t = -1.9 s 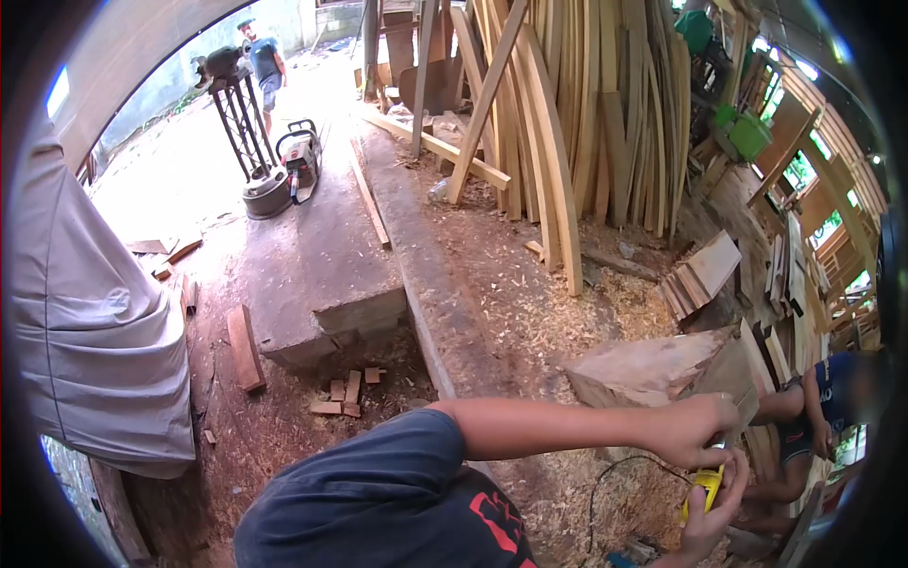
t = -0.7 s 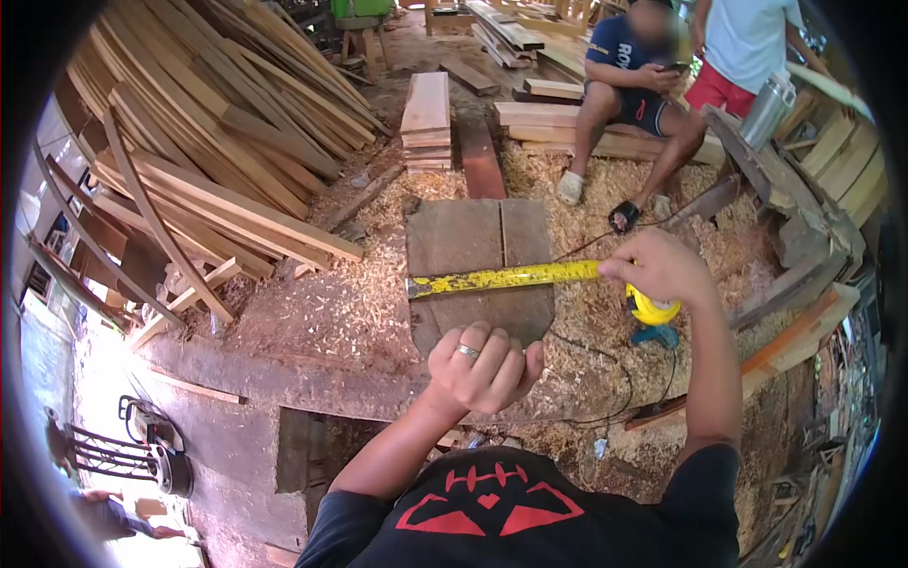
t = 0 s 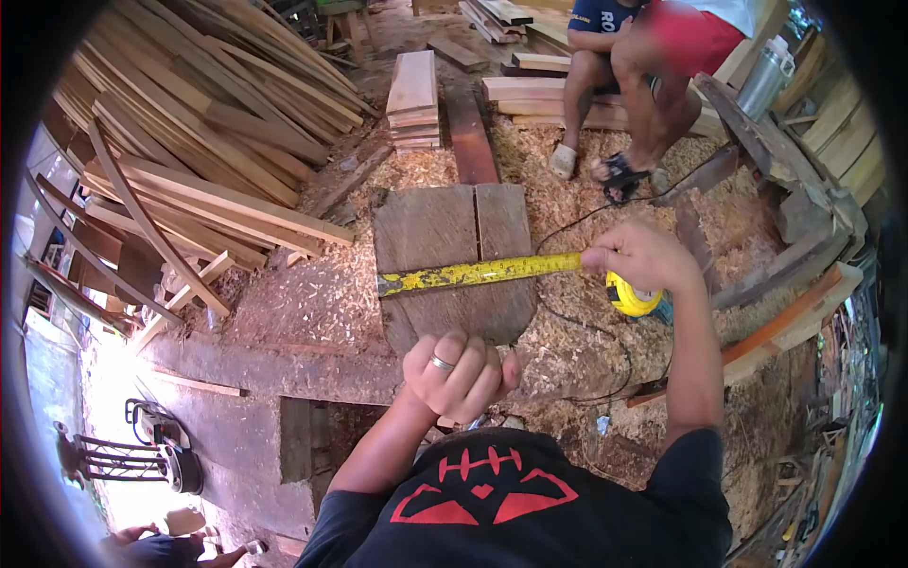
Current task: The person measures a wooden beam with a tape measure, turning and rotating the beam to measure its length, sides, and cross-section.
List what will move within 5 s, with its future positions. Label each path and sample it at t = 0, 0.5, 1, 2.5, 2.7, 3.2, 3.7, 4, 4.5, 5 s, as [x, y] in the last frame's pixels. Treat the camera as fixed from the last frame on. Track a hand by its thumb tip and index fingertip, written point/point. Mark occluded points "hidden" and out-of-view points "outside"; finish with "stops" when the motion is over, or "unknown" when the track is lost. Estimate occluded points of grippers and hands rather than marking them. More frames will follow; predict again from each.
yellow tape measure: [634, 294] [549, 422] [501, 443] [627, 354] [644, 332] [645, 333] [638, 343] stops
left hand: [501, 353]/[484, 354] [518, 358]/[486, 343] [495, 394]/[479, 330] [526, 340]/[508, 334] [517, 373]/[496, 376] [515, 394]/[495, 397] [509, 385]/[486, 384] [505, 381]/[485, 376] stops
right hand: [585, 262]/[602, 271] [547, 347]/[524, 385] [492, 360]/[470, 408] [574, 311]/[587, 310] [591, 297]/[606, 293] [593, 303]/[614, 306] [583, 312]/[606, 314] [583, 318]/[608, 318] [583, 319]/[604, 318] [582, 319]/[598, 318]

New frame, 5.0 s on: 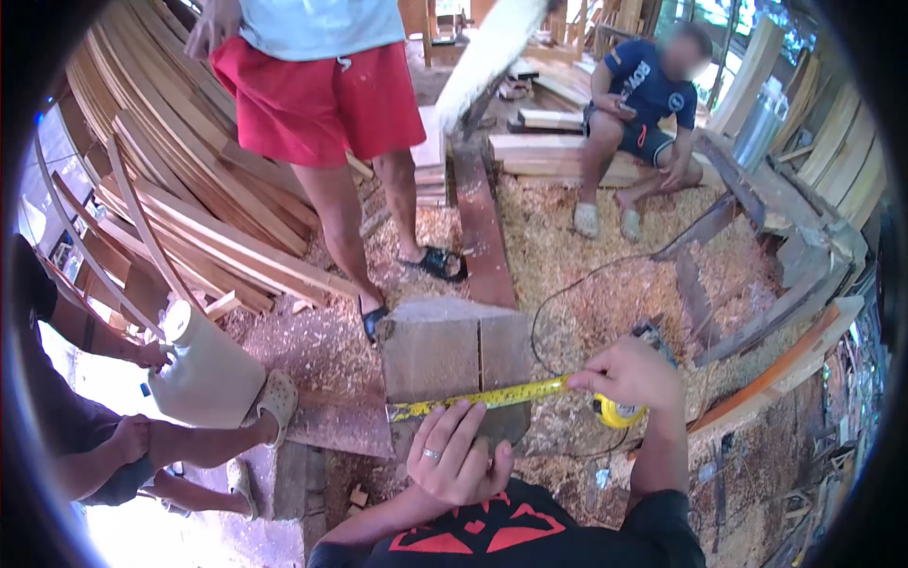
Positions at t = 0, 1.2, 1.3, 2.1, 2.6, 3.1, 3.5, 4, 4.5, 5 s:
yellow tape measure: [619, 409] [608, 416] [602, 417] [582, 426] [575, 409] [581, 399] [593, 382] [609, 351] [587, 419] [598, 398]
left hand: [500, 442]/[478, 444] [506, 426]/[484, 428] [507, 430]/[486, 429] [515, 442]/[492, 437] [492, 423]/[468, 420] [487, 393]/[466, 399] [478, 370]/[460, 376] [419, 340]/[413, 343] [386, 344]/[375, 351] [391, 352]/[385, 370]
right hand: [572, 388]/[588, 385] [556, 394]/[581, 389] [547, 396]/[573, 389] [522, 400]/[549, 397] [513, 375]/[544, 377] [535, 375]/[559, 359] [565, 343]/[575, 340] [564, 317]/[579, 322] [557, 353]/[584, 357] [556, 342]/[568, 347]

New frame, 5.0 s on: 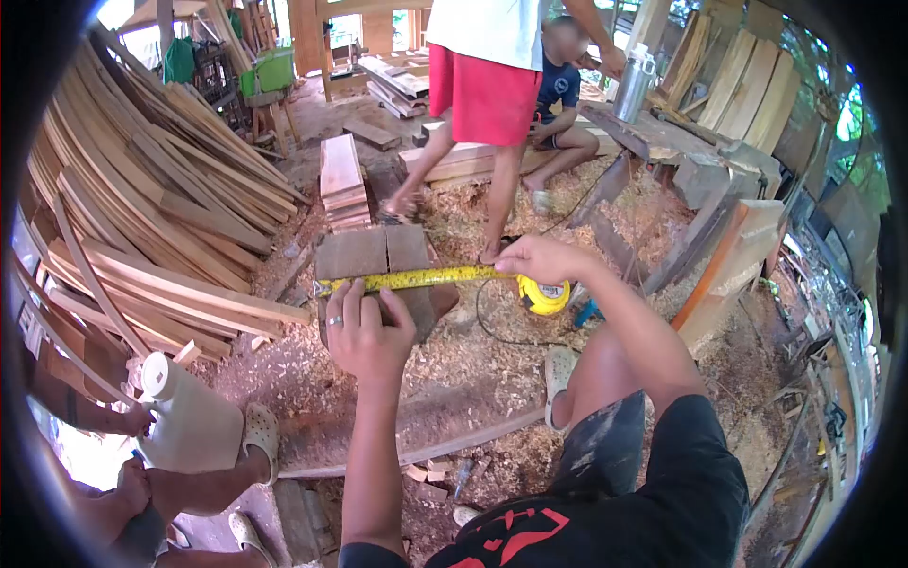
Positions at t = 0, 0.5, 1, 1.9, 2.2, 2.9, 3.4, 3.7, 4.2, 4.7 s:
yellow tape measure: [543, 293] [473, 269] [408, 207] [409, 181] [405, 178] [411, 195] [437, 212] [448, 221] [455, 228] [454, 230]
left hand: [378, 289]/[375, 305] [414, 250]/[401, 218] [374, 215]/[368, 214] [377, 193]/[372, 187] [373, 184]/[369, 183] [376, 202]/[369, 201] [400, 222]/[398, 219] [415, 239]/[410, 234] stops
right hand: [498, 270]/[509, 276] [418, 235]/[427, 229] [468, 216]/[466, 191] [588, 329]/[601, 326] [589, 330]/[601, 329] [585, 348]/[595, 343] [576, 343]/[585, 335] [571, 344]/[583, 337] [572, 346]/[585, 338] [570, 344]/[577, 339]

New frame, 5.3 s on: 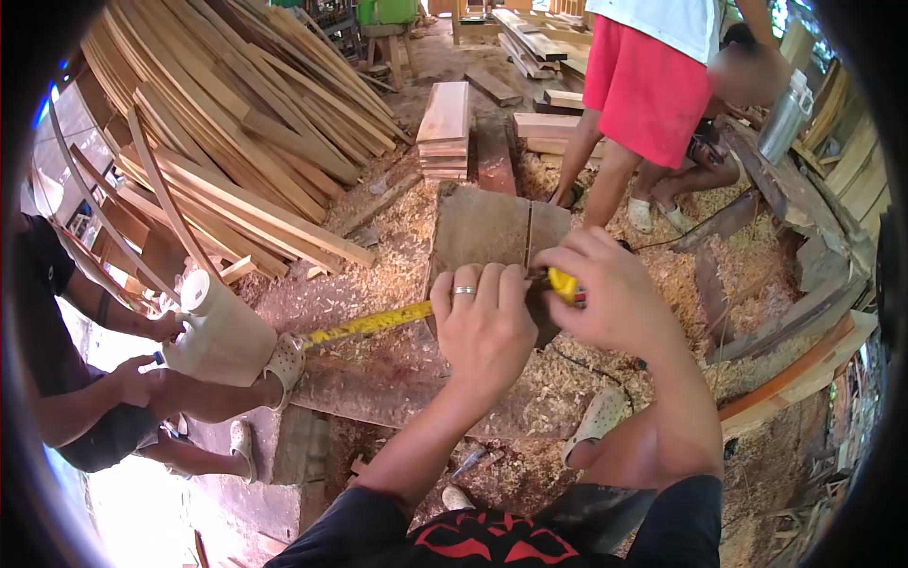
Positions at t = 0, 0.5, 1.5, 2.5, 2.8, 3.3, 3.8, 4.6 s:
yellow tape measure: [565, 285] [665, 310] [594, 288] [431, 190] [437, 183] [437, 192] [427, 212] [429, 203]
left hand: [509, 286]/[513, 275] [490, 272]/[484, 261] [394, 227]/[390, 243] [394, 207]/[380, 209] [407, 201]/[392, 208] [448, 237]/[399, 220] [444, 275]/[383, 235] [448, 264]/[395, 232]
right hand: [561, 295]/[554, 259] [632, 286]/[638, 278] [573, 232]/[571, 251] [423, 199]/[446, 145] [419, 195]/[447, 141] [426, 208]/[448, 153] [416, 224]/[437, 170] [415, 217]/[438, 160]

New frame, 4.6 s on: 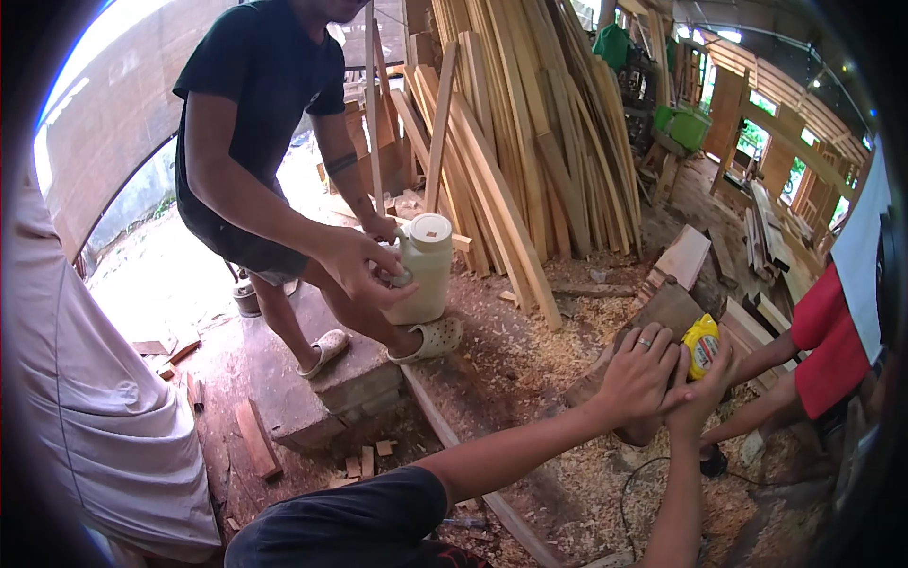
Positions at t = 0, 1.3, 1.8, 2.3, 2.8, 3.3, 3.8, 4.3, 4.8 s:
small round metal piece: [399, 277] [399, 277] [399, 277] [399, 277] [399, 277] [399, 277] [399, 277] [424, 298] [450, 320]
left hand: [696, 393]/[671, 347] [671, 405]/[666, 362] [672, 403]/[666, 364] [673, 401]/[667, 363] [670, 400]/[665, 364] [666, 402]/[661, 369] [659, 398]/[660, 374] [439, 297]/[468, 297] [426, 287]/[448, 289]

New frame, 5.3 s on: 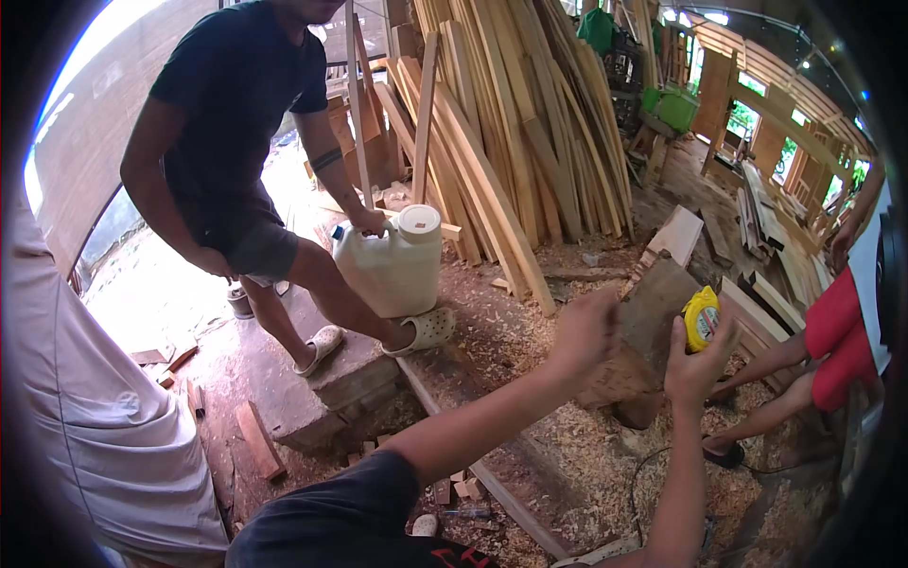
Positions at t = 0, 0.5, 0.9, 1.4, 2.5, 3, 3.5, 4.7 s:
yellow tape measure: [701, 318] [702, 318] [701, 319] [703, 316] [705, 317] [703, 317] [704, 317] [723, 333]
left hand: [613, 284]/[612, 318] [702, 302]/[689, 303] [702, 304]/[686, 306] [696, 291]/[687, 291] [694, 294]/[689, 286] [695, 293]/[691, 287] [692, 287]/[689, 283] [705, 290]/[694, 294]
right hand: [684, 321]/[723, 298] [686, 323]/[724, 297] [686, 325]/[723, 297] [687, 323]/[725, 296] [688, 324]/[724, 297] [686, 328]/[725, 297] [687, 328]/[725, 296] [702, 351]/[731, 311]

